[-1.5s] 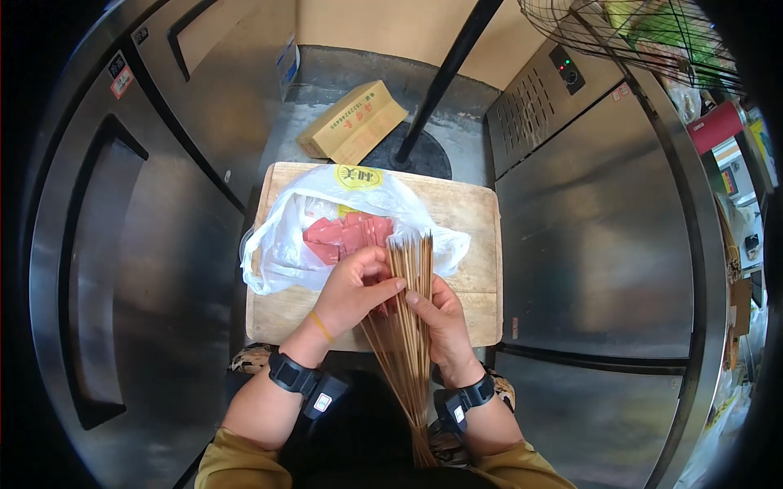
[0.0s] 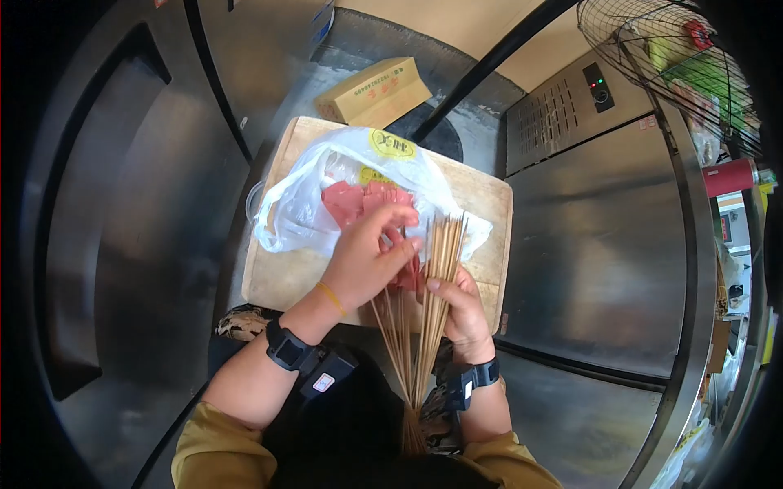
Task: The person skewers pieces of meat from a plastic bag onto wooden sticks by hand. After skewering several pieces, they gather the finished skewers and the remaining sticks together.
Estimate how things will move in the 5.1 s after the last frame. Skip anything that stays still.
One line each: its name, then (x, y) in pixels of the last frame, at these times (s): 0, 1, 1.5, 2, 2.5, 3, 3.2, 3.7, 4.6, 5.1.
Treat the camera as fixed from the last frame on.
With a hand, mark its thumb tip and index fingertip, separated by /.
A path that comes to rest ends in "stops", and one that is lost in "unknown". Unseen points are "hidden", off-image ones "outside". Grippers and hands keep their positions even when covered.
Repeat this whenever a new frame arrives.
bundle of wooden skewers, some with meat slices: (423, 312) (471, 410) outside outside outside (499, 486) (489, 459) (491, 461) (499, 456) (476, 447)
pair of darker wooden sticks: hidden hidden hidden hidden hidden hidden (590, 478) outside outside outside
left hand: (414, 241)/(413, 222) (460, 438)/(458, 427) outside outside outside/(480, 485) (459, 487)/(474, 462) (459, 487)/(471, 466) (463, 481)/(468, 473) (466, 482)/(471, 470) (452, 470)/(461, 454)
right hand: (430, 283)/(422, 260) (534, 402)/(520, 392) outside outside outside/(576, 488) outside/(567, 483) outside/(570, 479) outside outside/(633, 487) outside

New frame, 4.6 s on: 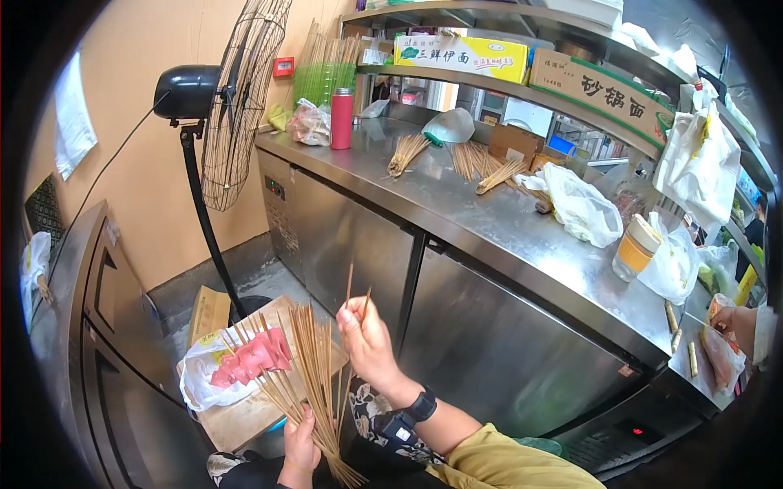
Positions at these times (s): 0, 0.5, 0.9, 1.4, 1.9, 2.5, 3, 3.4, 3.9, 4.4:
pair of darker wooden sticks: (346, 342) (400, 361) (342, 359) (341, 357) (335, 356) (345, 359) (348, 356) (350, 350) (345, 341) (357, 289)
left hand: (308, 411)/(309, 406) (293, 410)/(302, 404) (299, 411)/(307, 404) (295, 413)/(304, 412) (311, 419)/(311, 421) (313, 422)/(311, 423) (313, 417)/(310, 417) stops
right hand: (345, 312)/(345, 313) (424, 286)/(412, 292) (312, 350)/(320, 340) (312, 353)/(325, 353) (306, 362)/(305, 342) (319, 362)/(318, 351) (324, 356)/(322, 349) (324, 352)/(325, 347) (320, 344)/(322, 337) (352, 247)/(353, 247)

